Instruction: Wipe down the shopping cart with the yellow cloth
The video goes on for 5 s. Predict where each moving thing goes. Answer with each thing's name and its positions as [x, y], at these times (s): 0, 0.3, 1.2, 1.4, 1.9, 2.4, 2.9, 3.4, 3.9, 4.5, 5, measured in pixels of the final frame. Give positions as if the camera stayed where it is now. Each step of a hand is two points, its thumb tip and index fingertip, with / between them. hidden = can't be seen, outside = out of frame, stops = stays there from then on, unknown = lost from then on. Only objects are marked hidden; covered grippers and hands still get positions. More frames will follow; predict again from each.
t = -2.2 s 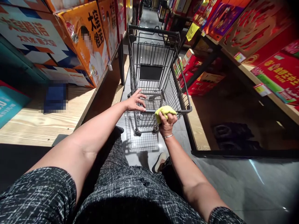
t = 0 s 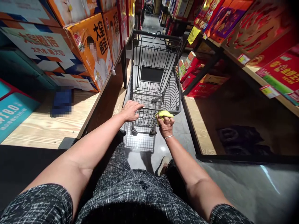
metal wire shopping cart: [153, 84] [152, 83] [151, 83] [151, 83] [150, 80] [149, 80] [148, 79] [146, 79] [143, 81] [150, 84] [163, 87]
yellow cloth: [165, 114] [158, 126] [178, 108] [165, 107] [173, 101] [151, 122] [161, 111] [160, 106] [162, 89] [162, 97] [155, 112]
left hand: [138, 114]/[144, 107] [137, 113]/[143, 107] [142, 114]/[145, 103] [146, 116]/[152, 104] [141, 109]/[145, 103] [145, 109]/[153, 104] [144, 110]/[151, 104] [142, 111]/[148, 106] [140, 115]/[144, 111] [143, 108]/[141, 111] [142, 112]/[144, 113]
right hand: [160, 120]/[157, 118] [158, 131]/[153, 129] [172, 117]/[170, 108] [162, 114]/[158, 105] [173, 110]/[168, 102] [151, 128]/[146, 125] [159, 119]/[160, 108] [160, 114]/[157, 105] [162, 96]/[158, 95] [161, 103]/[158, 102] [152, 120]/[150, 110]

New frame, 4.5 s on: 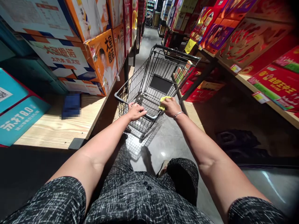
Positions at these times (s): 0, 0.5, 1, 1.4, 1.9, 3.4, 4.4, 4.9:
metal wire shopping cart: [153, 90] [165, 93] [168, 94] [169, 94] [170, 93] [173, 98] [170, 99] [170, 99]
yellow cloth: [164, 102] [157, 116] [144, 130] [149, 131] [152, 127] [161, 108] [158, 113] [150, 125]
left hand: [146, 113]/[144, 115] [146, 116]/[148, 117] [146, 116]/[146, 117] [146, 114]/[146, 117] [151, 115]/[152, 119] [137, 117]/[140, 115] [138, 112]/[142, 113] [138, 112]/[141, 114]
right hand: [163, 108]/[160, 107] [155, 124]/[153, 115] [144, 134]/[139, 129] [148, 137]/[143, 134] [151, 135]/[149, 126] [159, 116]/[156, 107] [156, 122]/[153, 115] [155, 129]/[149, 122]

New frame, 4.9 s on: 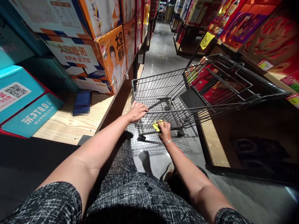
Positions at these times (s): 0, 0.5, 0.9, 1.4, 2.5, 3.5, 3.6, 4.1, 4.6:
yellow cloth: [157, 126] [157, 129] [157, 111] [197, 106] [167, 117] [155, 104] [171, 105] [163, 102] [196, 104]
left hand: [145, 112]/[149, 114] [148, 113]/[148, 115] [146, 113]/[147, 115] [142, 114]/[148, 109] [139, 114]/[147, 106] [137, 113]/[145, 105] [138, 113]/[145, 106] [138, 111]/[141, 105] [145, 112]/[151, 105]
right hand: [162, 130]/[157, 122] [160, 135]/[154, 130] [158, 118]/[152, 112] [192, 114]/[194, 102] [166, 124]/[162, 118] [153, 111]/[149, 107] [169, 110]/[164, 106] [164, 108]/[159, 103] [194, 111]/[191, 102]

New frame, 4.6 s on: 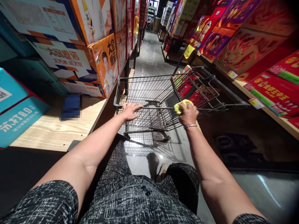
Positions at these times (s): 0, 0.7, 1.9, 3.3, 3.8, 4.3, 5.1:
yellow cloth: [182, 106] [150, 127] [186, 108] [167, 126] [172, 124] [199, 115] [190, 123]
left hand: [137, 114]/[142, 107] [144, 116]/[151, 107] stops
right hand: [181, 113]/[178, 105] [150, 131]/[145, 127] [180, 114]/[180, 107] [164, 133]/[164, 125] [175, 129]/[172, 123] [192, 122]/[195, 114] [191, 127]/[188, 120]

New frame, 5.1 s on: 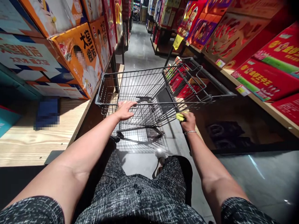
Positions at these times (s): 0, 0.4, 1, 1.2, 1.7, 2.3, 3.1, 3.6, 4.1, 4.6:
yellow cloth: [181, 116] [196, 99] [189, 101] [189, 102] [181, 106] [181, 110] [160, 126] [159, 127] [157, 127] [206, 120]
left hand: [132, 113]/[138, 104] [132, 113]/[138, 104] [134, 113]/[139, 105] [134, 115]/[138, 102] [134, 110]/[131, 92] [153, 115]/[160, 103] [159, 116]/[170, 106] [158, 113]/[168, 106] [151, 110]/[160, 102] [152, 110]/[160, 103]
right hand: [182, 120]/[179, 114] [192, 107]/[193, 97] [192, 103]/[190, 99] [191, 105]/[189, 101] [186, 109]/[183, 105] [178, 117]/[173, 112] [159, 132]/[155, 128] unknown

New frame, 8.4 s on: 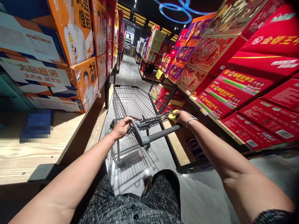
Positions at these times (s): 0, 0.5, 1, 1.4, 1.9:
metal wire shopping cart: [139, 112] [141, 111] [143, 111] [144, 112] [148, 110]
yellow cloth: [173, 116] [173, 113] [135, 131] [188, 119] [136, 127]
right hand: [175, 120]/[172, 116] [170, 120]/[167, 113] [141, 139]/[129, 137] [185, 127]/[181, 119] [134, 139]/[129, 129]

